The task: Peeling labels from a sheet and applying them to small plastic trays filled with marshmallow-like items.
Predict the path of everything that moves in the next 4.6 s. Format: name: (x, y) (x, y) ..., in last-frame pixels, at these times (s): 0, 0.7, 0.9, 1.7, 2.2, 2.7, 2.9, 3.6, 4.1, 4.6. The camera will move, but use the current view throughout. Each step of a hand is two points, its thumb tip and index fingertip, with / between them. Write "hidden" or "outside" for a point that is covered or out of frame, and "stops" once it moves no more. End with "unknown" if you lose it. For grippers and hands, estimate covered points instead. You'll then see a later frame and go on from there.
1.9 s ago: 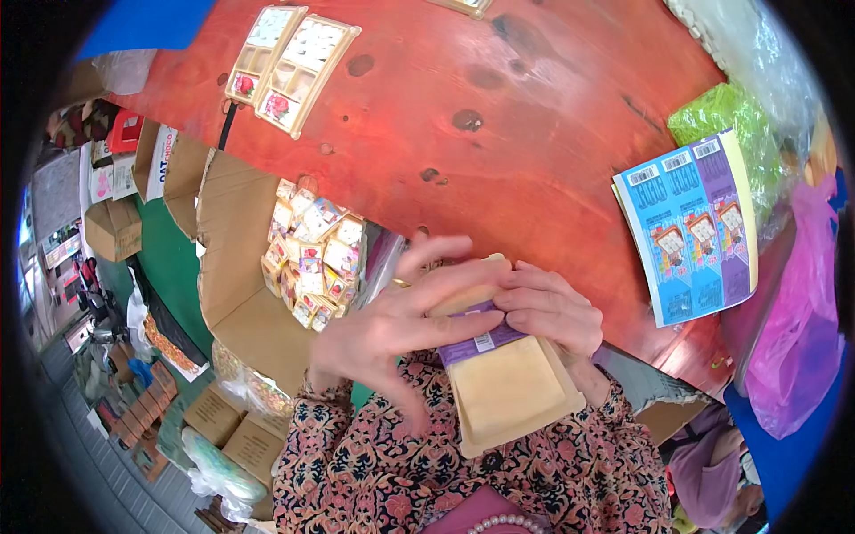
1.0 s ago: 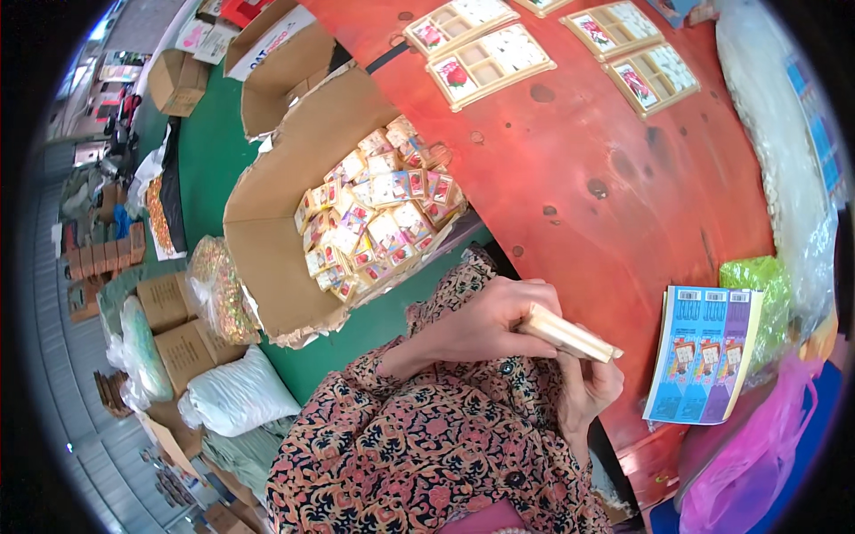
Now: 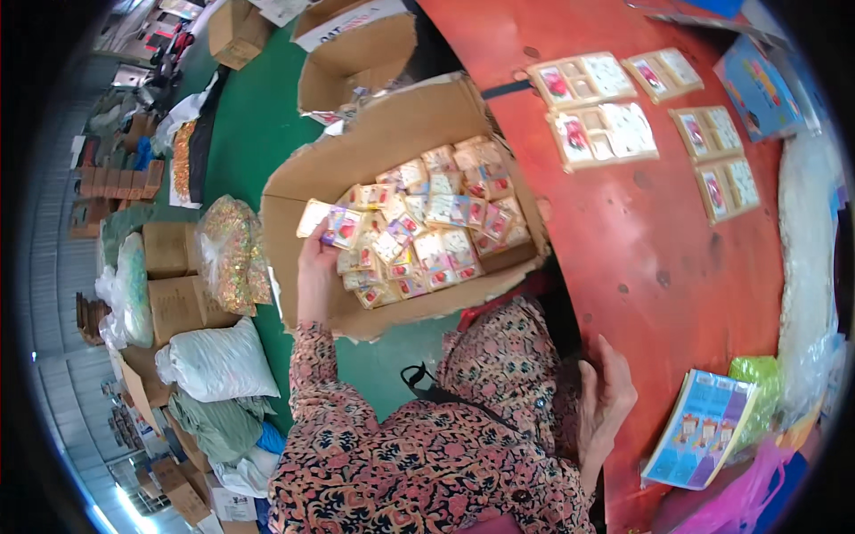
beige plastic tray of white candies: (727, 188) (727, 188) (727, 188) (744, 197) (740, 257) (748, 305) stops
blue label strip: (679, 426) (679, 426) (679, 426) (679, 426) (679, 426) (679, 426) (681, 423) (675, 448) (671, 447) (667, 437)
left hand: (326, 217)/(333, 211) (353, 181)/(349, 178) (503, 114)/(503, 89) (703, 232)/(734, 202) (674, 316)/(722, 273) (678, 353)/(733, 337) (712, 388)/(733, 364) (709, 429)/(729, 426) (699, 426)/(718, 433) (701, 419)/(707, 415)
right hand: (587, 366)/(601, 341) (588, 360)/(603, 340) (584, 370)/(603, 350) (590, 384)/(612, 366) (593, 379)/(614, 365) (686, 465)/(704, 464) (701, 471)/(716, 473) (721, 433)/(748, 433) (714, 441)/(731, 443) (701, 430)/(723, 428)

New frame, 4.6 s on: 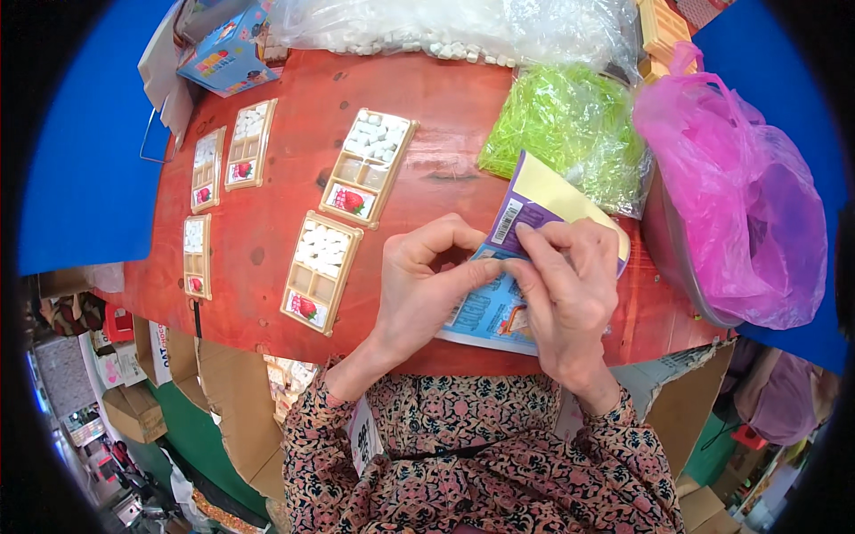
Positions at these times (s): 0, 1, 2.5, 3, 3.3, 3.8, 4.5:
beige plastic tray of white candies: (319, 271) (319, 271) (319, 271) (319, 271) (331, 270) (389, 298) (380, 293)
sheet of blue and purple labels: (534, 260) (541, 267) (478, 168) (541, 174) (535, 181) stops
purple label strip: (548, 230) (546, 237) (753, 319) (611, 318) (585, 334) (530, 335) (377, 343)
blue label strip: (502, 320) (515, 333) (469, 219) (519, 215) (512, 220) stops
left hand: (496, 266)/(496, 254) (508, 278)/(503, 263) (403, 150)/(401, 139) (466, 146)/(460, 132) (321, 233)/(311, 206) (389, 314)/(347, 279) (363, 350)/(364, 324)
right hand: (519, 264)/(525, 230) (520, 268)/(520, 248) (789, 389)/(798, 355) (689, 316)/(680, 307) (670, 311)/(647, 309) (593, 324)/(589, 318) (408, 352)/(418, 292)

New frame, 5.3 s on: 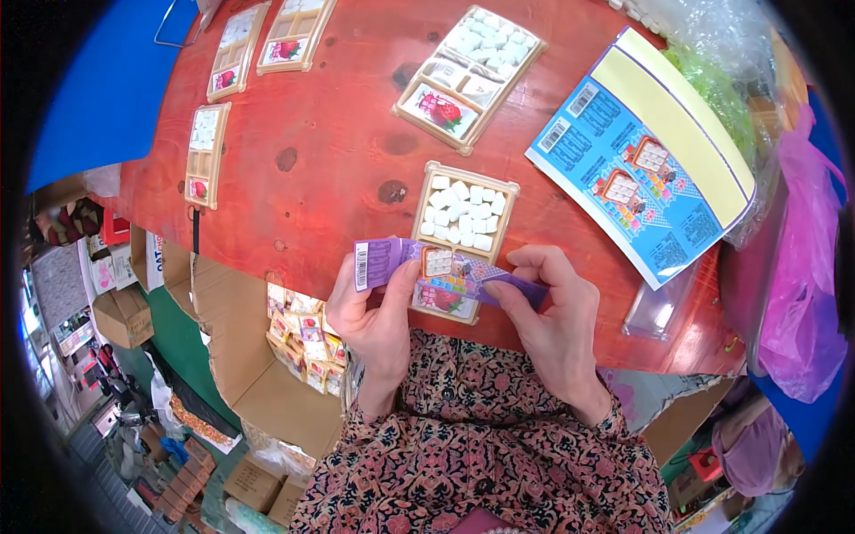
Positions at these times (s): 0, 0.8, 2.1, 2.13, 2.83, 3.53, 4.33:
beige plastic tray of white candies: (460, 243) (460, 243) (425, 313) (425, 313) (447, 324) (473, 395) (468, 374)
purple label strip: (450, 271) (453, 267) (427, 321) (427, 321) (349, 363) (471, 372) (462, 363)
left hand: (410, 264)/(402, 250) (410, 261)/(405, 253) (397, 339)/(411, 318) (398, 338)/(412, 318) (395, 370)/(390, 340) (423, 416)/(431, 391) (446, 350)/(447, 330)
right hand: (494, 286)/(515, 261) (496, 275)/(516, 255) (465, 324)/(469, 255) (465, 325)/(470, 254) (459, 358)/(463, 330) (476, 381)/(471, 367) (482, 369)/(472, 352)

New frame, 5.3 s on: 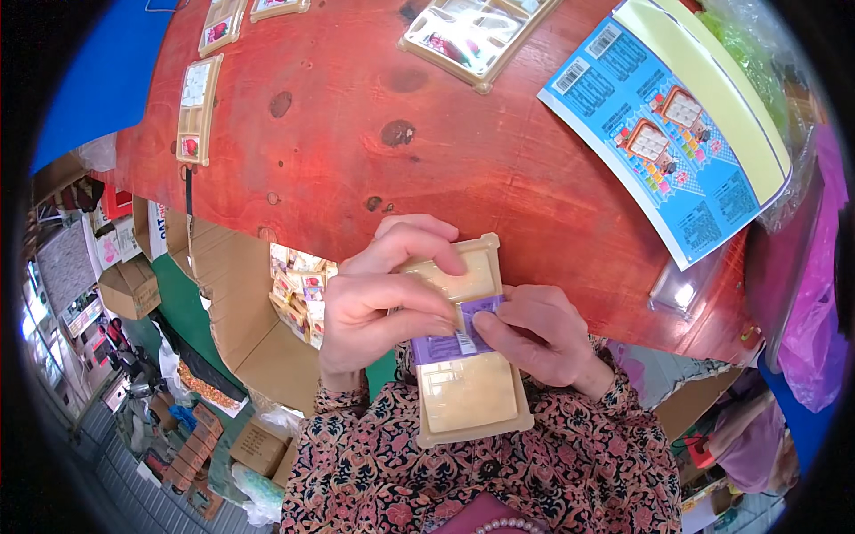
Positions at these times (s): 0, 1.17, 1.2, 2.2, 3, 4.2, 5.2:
beige plastic tray of white candies: (465, 342) (466, 324) (466, 324) (503, 360) (294, 294) hidden hidden
sheet of blue and purple labels: (665, 128) (665, 128) (665, 128) (665, 128) (665, 128) (686, 152) (639, 188)
purple label strip: (460, 334) (463, 322) (463, 322) (463, 341) (292, 292) hidden hidden
blue label strip: (644, 148) (644, 148) (644, 148) (644, 148) (644, 148) (650, 191) (563, 252)
left hand: (449, 341)/(447, 317) (470, 322)/(456, 300) (470, 323)/(458, 299) (465, 360)/(471, 328) (292, 292)/(299, 282) (592, 85)/(598, 93) (524, 239)/(495, 89)
right hand: (483, 334)/(474, 322) (491, 328)/(483, 311) (493, 327)/(483, 310) (487, 334)/(483, 300) (472, 298)/(466, 272) (710, 254)/(725, 222) (557, 250)/(601, 170)

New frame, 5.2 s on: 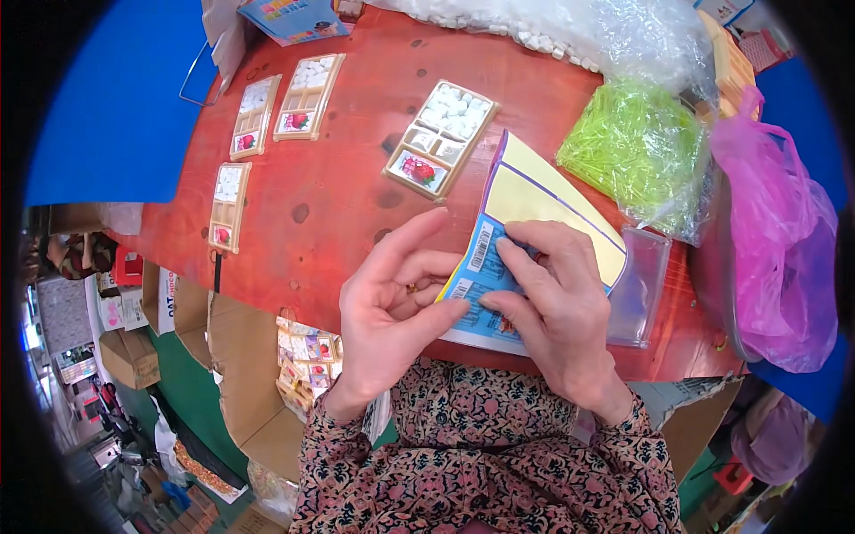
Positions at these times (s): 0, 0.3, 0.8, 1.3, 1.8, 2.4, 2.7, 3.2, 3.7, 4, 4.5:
sheet of blue and purple labels: (532, 247) (538, 246) (520, 222) (519, 229) (530, 222) (539, 232) (535, 237) (539, 239) (549, 247) (594, 258) (582, 262)
blue label strip: (501, 304) (493, 313) (483, 264) (488, 272) (497, 276) (495, 271) (490, 274) (492, 268) (729, 320) (722, 376) (718, 408)
left hand: (462, 293)/(436, 206) (463, 292)/(440, 208) (427, 248)/(426, 218) (443, 287)/(433, 242) (451, 295)/(420, 226) (468, 298)/(443, 230) (462, 296)/(439, 232) (462, 287)/(443, 233) (463, 284)/(454, 254) (505, 289)/(506, 272) (482, 276)/(474, 261)
right hand: (493, 302)/(505, 242) (490, 297)/(496, 247) (484, 277)/(498, 223) (471, 285)/(476, 248) (478, 298)/(471, 268) (489, 299)/(486, 283) (486, 294)/(483, 277) (493, 266)/(497, 264) (789, 349)/(793, 312) (774, 368)/(805, 370) (763, 384)/(792, 352)

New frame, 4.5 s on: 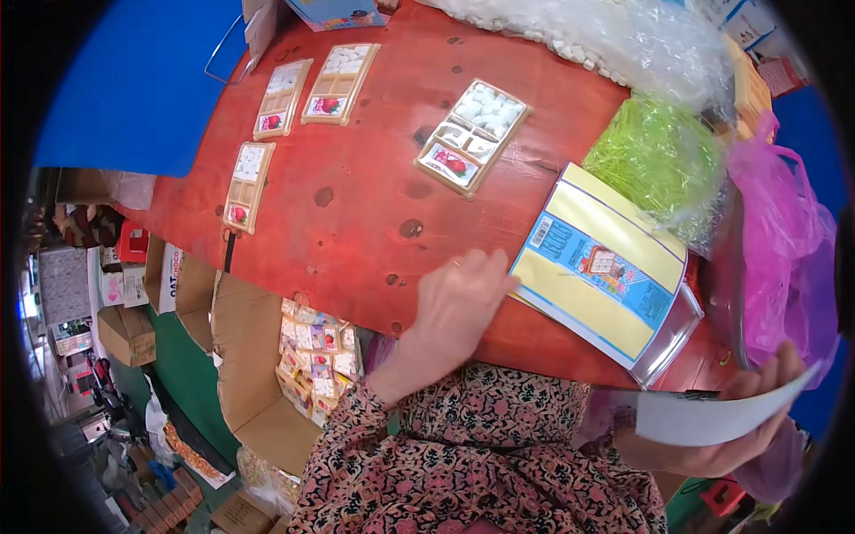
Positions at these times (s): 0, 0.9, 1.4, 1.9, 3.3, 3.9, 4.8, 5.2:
beige plastic tray of white candies: (473, 135) (430, 252) (429, 250) (429, 250) (429, 250) (388, 314) (387, 317) (422, 392)
blue label strip: (721, 414) (611, 326) (442, 299) (410, 300) (427, 270) (389, 334) (347, 352) (419, 374)
left hand: (500, 274)/(494, 258) (441, 318)/(403, 269) (478, 365)/(445, 317) (384, 309)/(364, 282) (394, 265)/(386, 267) (357, 342)/(351, 332) (366, 364)/(356, 334) (353, 379)/(380, 373)
right hand: (766, 391)/(793, 362) (698, 283)/(662, 278) (436, 353)/(435, 317) (466, 330)/(470, 280) (462, 273)/(479, 236) (418, 328)/(428, 278) (429, 350)/(435, 326) (442, 380)/(438, 365)

